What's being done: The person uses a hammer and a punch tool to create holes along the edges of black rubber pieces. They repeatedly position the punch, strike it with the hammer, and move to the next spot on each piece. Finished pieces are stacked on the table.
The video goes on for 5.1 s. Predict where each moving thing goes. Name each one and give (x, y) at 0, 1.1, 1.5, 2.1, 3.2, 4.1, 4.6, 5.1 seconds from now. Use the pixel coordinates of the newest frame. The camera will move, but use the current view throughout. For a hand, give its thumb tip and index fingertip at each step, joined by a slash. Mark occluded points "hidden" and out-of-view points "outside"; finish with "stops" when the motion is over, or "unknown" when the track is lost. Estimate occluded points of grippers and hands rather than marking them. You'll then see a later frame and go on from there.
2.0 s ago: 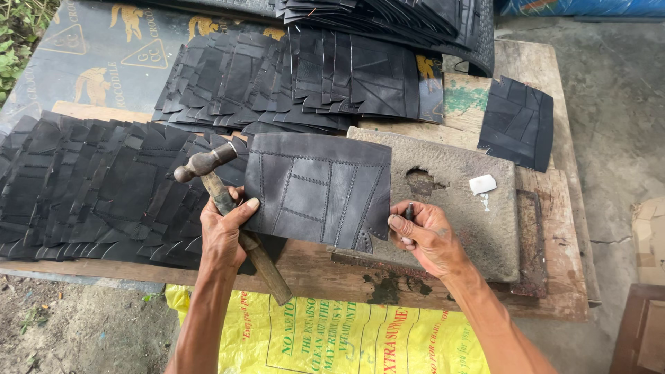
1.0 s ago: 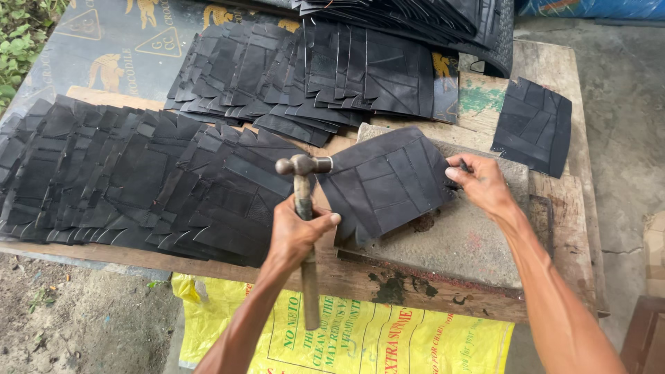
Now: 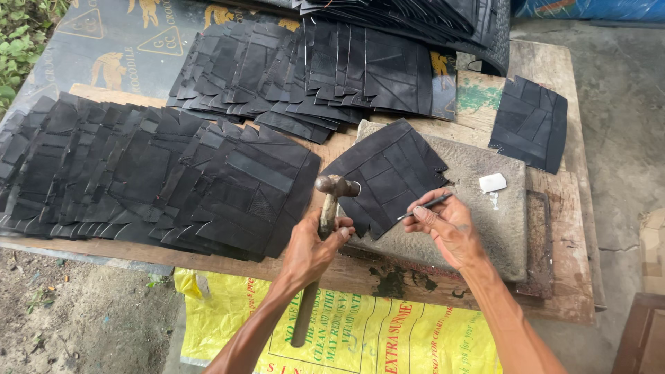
ball-peen hammer with wooden handle: (327, 221) (314, 204) (334, 221) (360, 222) (335, 217) (350, 211) stops
thin metal hole punch: (425, 206) (377, 220) (376, 218) hidden (382, 213) (379, 214) stops
left hand: (345, 230)/(343, 221) (332, 216)/(309, 225) (345, 238)/(325, 244) (371, 247)/(356, 225) (341, 233)/(316, 239) (354, 227)/(343, 218) (353, 230)/(345, 218) (346, 228)/(331, 229)
right hand: (419, 210)/(422, 201) (372, 222)/(370, 221) (367, 222)/(369, 222) (374, 228)/(370, 226) (374, 215)/(375, 219) (376, 213)/(373, 215) (373, 219)/(372, 220) (371, 223)/(367, 209)

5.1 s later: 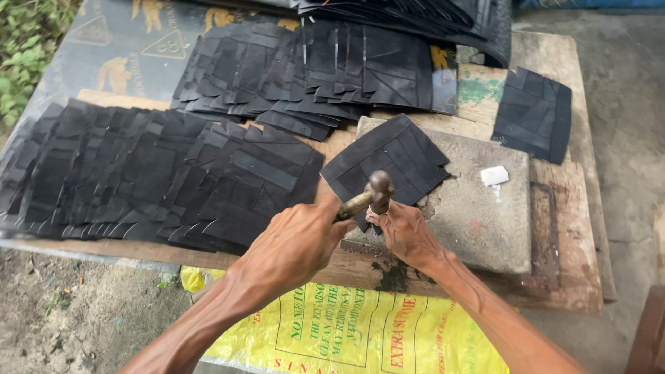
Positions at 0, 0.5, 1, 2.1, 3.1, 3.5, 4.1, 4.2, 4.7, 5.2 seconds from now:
ball-peen hammer with wooden handle: (349, 208) (343, 201) (342, 202) (356, 187) (345, 197) (343, 198) (376, 181) (369, 192) (330, 210) (326, 210)
thin metal hole punch: (378, 209) (379, 210) (379, 212) hidden (386, 199) (386, 199) (390, 198) (390, 198) (394, 197) (393, 203)
left hand: (345, 220)/(331, 222) (346, 216)/(330, 214) (345, 218)/(327, 221) (364, 208)/(349, 190) (345, 213)/(338, 195) (344, 214)/(336, 196) (384, 200)/(365, 189) (390, 199)/(372, 179) (333, 218)/(314, 223) (328, 220)/(310, 228)
right hand: (372, 217)/(368, 202) (379, 203)/(375, 204) (377, 203)/(374, 202) (378, 208)/(372, 205) (382, 196)/(375, 194) (381, 195)/(375, 200) (382, 208)/(381, 211) (381, 212)/(378, 210) (388, 197)/(385, 201) (389, 201)/(385, 207)

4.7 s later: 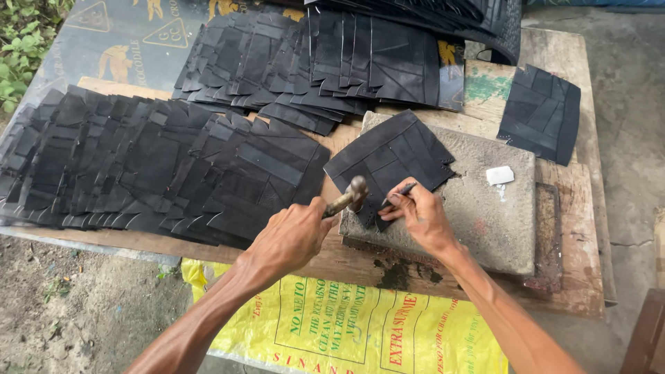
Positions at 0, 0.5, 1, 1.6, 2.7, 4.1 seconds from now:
ball-peen hammer with wooden handle: (334, 208) (330, 207) (332, 205) (375, 190) (340, 200) (383, 193)
thin metal hole punch: (398, 195) (397, 201) (387, 196) hidden (398, 210) (394, 215)
left hand: (337, 215)/(317, 220) (332, 218)/(313, 225) (335, 216)/(314, 223) (395, 193)/(383, 174) (340, 214)/(317, 216) (378, 221)/(358, 212)
right hand: (392, 195)/(389, 199) (393, 199)/(389, 205) (383, 199)/(380, 204) (396, 204)/(385, 198) (393, 215)/(390, 214) (395, 222)/(389, 218)

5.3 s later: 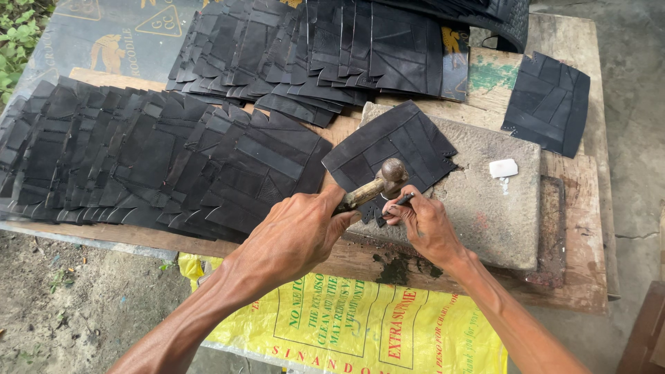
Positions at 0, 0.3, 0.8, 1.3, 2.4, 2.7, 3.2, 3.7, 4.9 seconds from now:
ball-peen hammer with wooden handle: (354, 198) (357, 199) (378, 200) (360, 200) (323, 195) (323, 181) (327, 172) (315, 182) (285, 187)
thin metal hole punch: (400, 203) (398, 203) (401, 201) (403, 200) (436, 178) (462, 151) (456, 180) (534, 142) (418, 147)
black patchwork rubber piece: (391, 154) (391, 154) (391, 154) (391, 154) (398, 161) (394, 161) (393, 183) (473, 144) (576, 94)
left hand: (350, 216)/(335, 211) (353, 216)/(338, 208) (380, 206)/(360, 208) (358, 216)/(334, 216) (329, 208)/(315, 211) (336, 186)/(327, 188) (340, 185)/(325, 182) (332, 193)/(326, 177) (307, 186)/(298, 192)
right hand: (392, 205)/(392, 207) (391, 203)/(390, 208) (388, 211)/(389, 209) (392, 201)/(392, 205) (442, 165)/(434, 177) (459, 143)/(463, 138) (444, 178)/(450, 190) (507, 152)/(505, 140) (404, 163)/(411, 156)

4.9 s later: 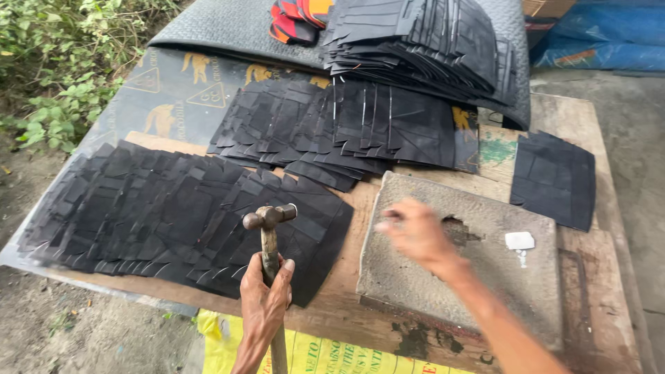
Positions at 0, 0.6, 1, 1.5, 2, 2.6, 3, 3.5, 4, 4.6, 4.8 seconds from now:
ball-peen hammer with wooden handle: (271, 265) (193, 256) (280, 235) (306, 221) (305, 242) (295, 252) (307, 246) (297, 245) (323, 274) (345, 284) (350, 283)
thin metal hole punch: (393, 216) (361, 173) (338, 205) (486, 171) (405, 284) (411, 262) (393, 265) (373, 270) (373, 271) hidden hidden
black patchwork rubber piece: (291, 237) (289, 228) (375, 247) (393, 208) (377, 237) (361, 234) (370, 229) stops
left hand: (292, 263)/(284, 268) (233, 252)/(220, 256) (323, 248)/(309, 225) (342, 224)/(321, 219) (336, 248)/(316, 248) (328, 251)/(307, 253) (339, 246)/(317, 248) (318, 249)/(296, 260) (333, 289)/(312, 285) (355, 301)/(337, 289) (357, 302)/(339, 290)
right hand: (382, 232)/(388, 224) (347, 193)/(351, 183) (335, 224)/(321, 218) (485, 161)/(465, 168) (388, 300)/(391, 289) (415, 258)/(409, 258) (388, 266)/(382, 267) (368, 271)/(366, 273) (367, 276)/(364, 275) (371, 274)/(368, 273) (371, 274)/(370, 275)

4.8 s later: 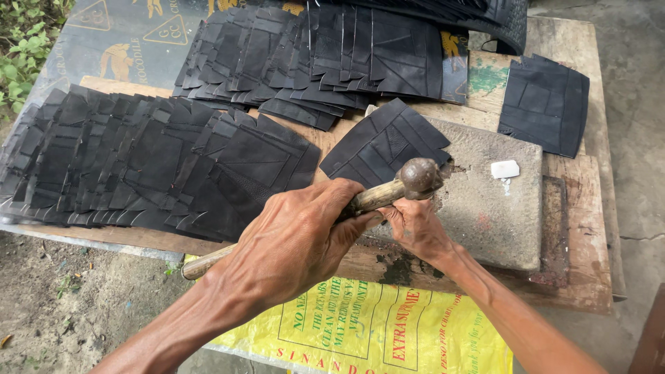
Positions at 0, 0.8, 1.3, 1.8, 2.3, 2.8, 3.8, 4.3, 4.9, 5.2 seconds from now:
ball-peen hammer with wooden handle: (361, 204) (348, 196) (342, 194) (353, 186) (353, 197) (344, 191) (356, 190) (350, 188) (357, 186) (363, 189)
left hand: (367, 223)/(347, 210) (347, 212)/(329, 211) (346, 209)/(333, 193) (360, 205)/(334, 203) (354, 208)/(333, 213) (346, 207)/(327, 196) (356, 207)/(333, 211) (351, 206)/(327, 208) (359, 203)/(331, 205) (364, 206)/(338, 207)
right hand: (382, 208)/(380, 210) (376, 207)/(377, 207) (383, 199)/(377, 197) (377, 205)/(374, 204) (378, 205)/(379, 207) (382, 194)/(380, 200) (379, 200)/(381, 203) (383, 189)/(381, 197) (381, 193)/(378, 195) (382, 194)/(377, 194)

